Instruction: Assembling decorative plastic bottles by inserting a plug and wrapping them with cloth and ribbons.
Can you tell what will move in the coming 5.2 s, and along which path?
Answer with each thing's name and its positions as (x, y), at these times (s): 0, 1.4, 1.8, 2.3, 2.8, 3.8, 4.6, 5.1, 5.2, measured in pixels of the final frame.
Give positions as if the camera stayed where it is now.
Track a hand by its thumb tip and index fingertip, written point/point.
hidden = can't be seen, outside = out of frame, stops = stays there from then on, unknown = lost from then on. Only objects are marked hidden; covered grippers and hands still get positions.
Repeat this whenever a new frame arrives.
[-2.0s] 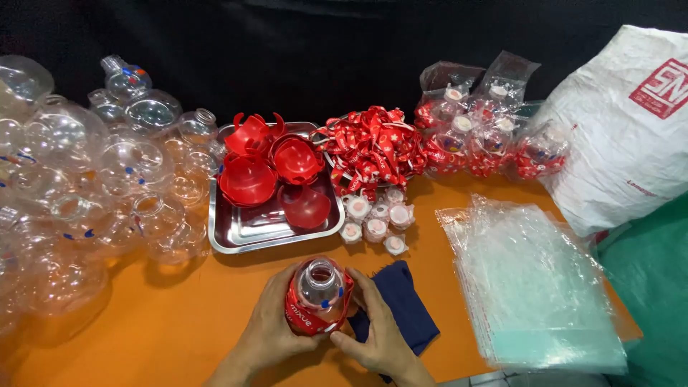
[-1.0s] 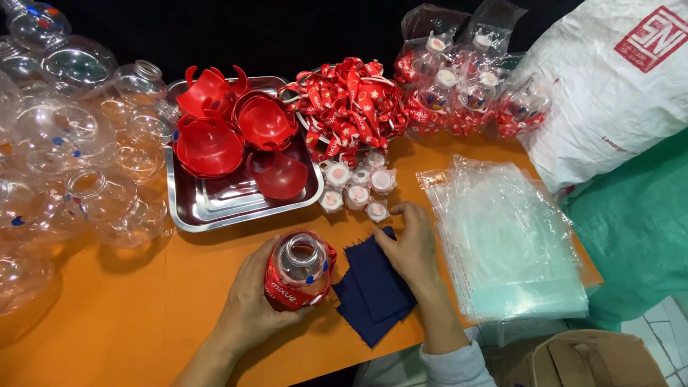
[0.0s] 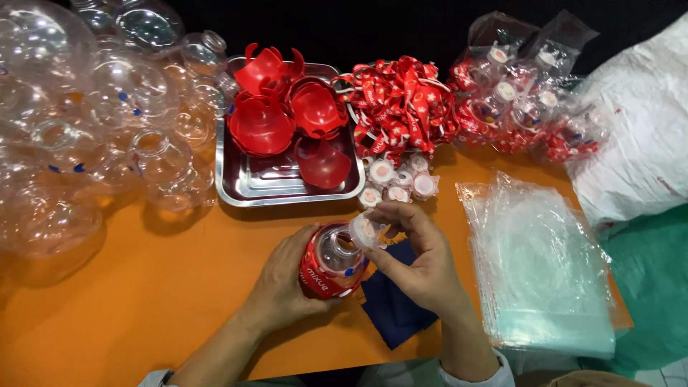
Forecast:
white and pink bottle cap: (365, 230) (344, 238) stops
right hand: (367, 250)/(379, 208) (349, 258)/(332, 209) (331, 260)/(343, 193) (344, 260)/(331, 206) (347, 260)/(331, 206) (330, 284)/(342, 183) (331, 261)/(340, 194) (324, 256)/(341, 200) (330, 253)/(345, 201)

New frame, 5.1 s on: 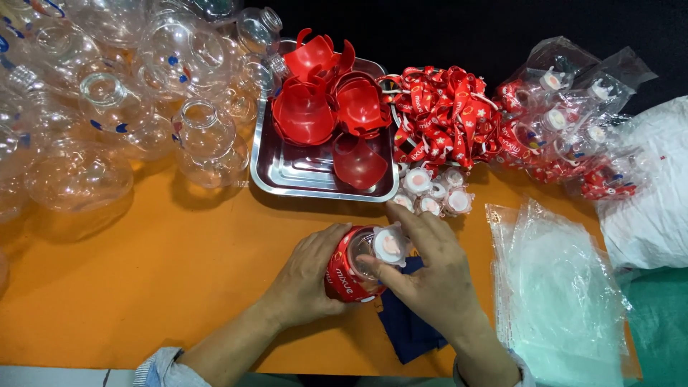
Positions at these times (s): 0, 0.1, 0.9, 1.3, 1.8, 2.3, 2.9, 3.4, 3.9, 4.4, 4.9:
white and pink bottle cap: (390, 246) (394, 244) (447, 238) (449, 234) hidden hidden hidden (452, 235) stops
white and pink bottle cap: (429, 205) (429, 205) (429, 205) (429, 205) (429, 205) (439, 213) (431, 227) (391, 242) (401, 242) (445, 208) (435, 209)
right hand: (361, 261)/(389, 206) (370, 259)/(394, 208) (436, 242)/(449, 235) (445, 232)/(458, 223) (422, 213)/(426, 208) (435, 213)/(438, 207) (449, 233)/(445, 238) (393, 264)/(392, 240) (402, 259)/(410, 227) (440, 215)/(448, 196) (472, 215)/(482, 191)

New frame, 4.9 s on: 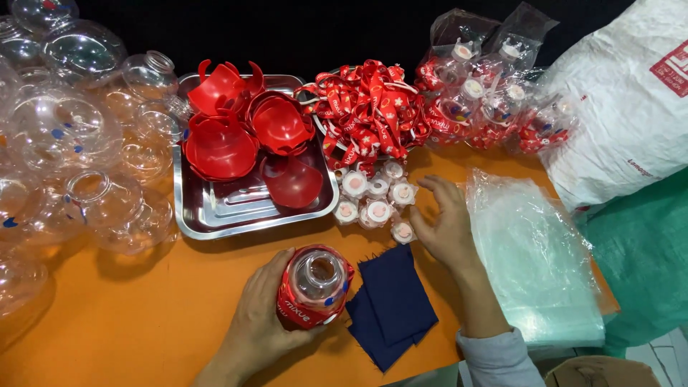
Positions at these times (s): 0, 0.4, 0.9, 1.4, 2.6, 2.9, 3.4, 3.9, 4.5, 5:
white and pink bottle cap: (393, 170) (393, 170) (393, 170) (393, 170) (410, 168) (415, 171) (330, 266) stops
right hand: (413, 208)/(417, 182) (406, 200)/(405, 177) (343, 199)/(351, 164) (403, 166)/(408, 165) (411, 168)/(404, 170) (418, 169)/(414, 168) (326, 298)/(331, 268) (314, 299)/(315, 253) (311, 295)/(312, 248) (309, 285)/(319, 232)

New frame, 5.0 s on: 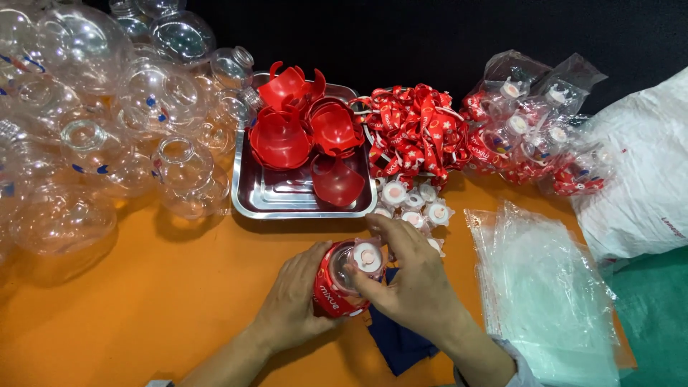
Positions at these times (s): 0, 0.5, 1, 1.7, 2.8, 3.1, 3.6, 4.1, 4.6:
white and pink bottle cap: (367, 257) (368, 256) (369, 256) (367, 258) (359, 251) (355, 247) (350, 242) stops
left hand: (354, 316)/(335, 247) (354, 314)/(336, 246) (350, 316)/(331, 245) (354, 313)/(334, 245) (349, 325)/(332, 243) (350, 335)/(335, 247) (351, 329)/(327, 243) (327, 324)/(296, 265) (325, 318)/(302, 272)
right hand: (352, 266)/(369, 221) (345, 265)/(375, 208) (344, 266)/(376, 205) (355, 275)/(380, 202) (343, 316)/(385, 263) (348, 325)/(392, 271) (365, 337)/(397, 288) (359, 342)/(390, 289) (346, 352)/(366, 299)

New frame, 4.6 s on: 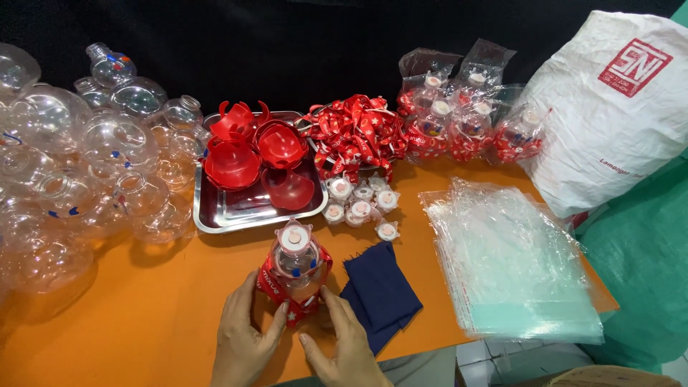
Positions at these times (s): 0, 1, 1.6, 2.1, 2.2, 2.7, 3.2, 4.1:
clear bottle with red base and ribbon: (295, 271) (297, 268) (297, 268) (297, 268) (297, 268) (297, 268) (297, 268) (329, 269)
white and pink bottle cap: (294, 238) (293, 238) (293, 238) (293, 238) (293, 238) (293, 238) (293, 238) (330, 244)
clear plastic bag: hidden (509, 247) (519, 224) (422, 268) (412, 270) (360, 294) (320, 290) (253, 284)
left hand: (285, 308)/(259, 271) (449, 331)/(450, 319) (428, 328)/(427, 317) (432, 346)/(412, 291) (426, 354)/(398, 289) (335, 371)/(331, 320) unknown
right hand: (302, 331)/(320, 284) (480, 264)/(517, 246) (529, 254)/(525, 247) (416, 337)/(422, 311) (407, 347)/(410, 311) outside/(372, 355) (332, 318)/(341, 288) (312, 292)/(328, 241)

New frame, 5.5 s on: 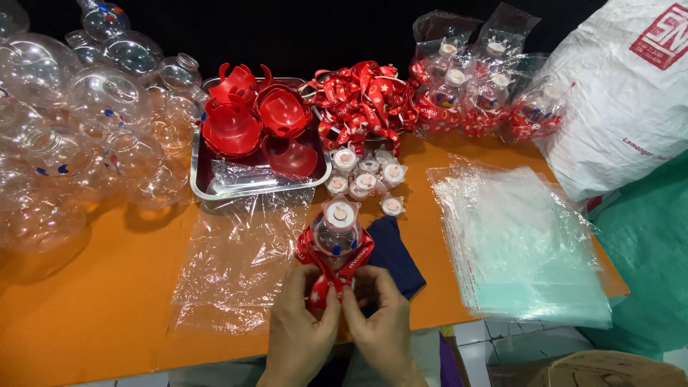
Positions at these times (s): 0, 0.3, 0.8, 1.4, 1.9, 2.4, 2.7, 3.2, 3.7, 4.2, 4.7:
clear bottle with red base and ribbon: (337, 245) (339, 243) (339, 241) (337, 240) (337, 241) (338, 248) (339, 247) (336, 241) (331, 233) stops
white and pink bottle cap: (340, 214) (342, 212) (342, 211) (341, 211) (341, 210) (349, 223) (357, 229) (352, 214) (336, 201) stops
left hand: (332, 290)/(322, 275) (334, 287)/(327, 270) (336, 296)/(325, 272) (323, 313)/(331, 275) (330, 296)/(316, 262) (316, 285)/(299, 240) (310, 277)/(301, 228) (316, 276)/(302, 219) (316, 281)/(301, 209) (319, 279)/(306, 206) (322, 274)/(312, 204)
right hand: (345, 288)/(352, 274) (341, 294)/(346, 279) (342, 295)/(328, 282) (346, 290)/(335, 282) (338, 285)/(332, 280) (343, 285)/(343, 286) (344, 280)/(368, 257) (336, 267)/(345, 224) (336, 271)/(341, 210) (337, 267)/(348, 208) (336, 267)/(339, 265)

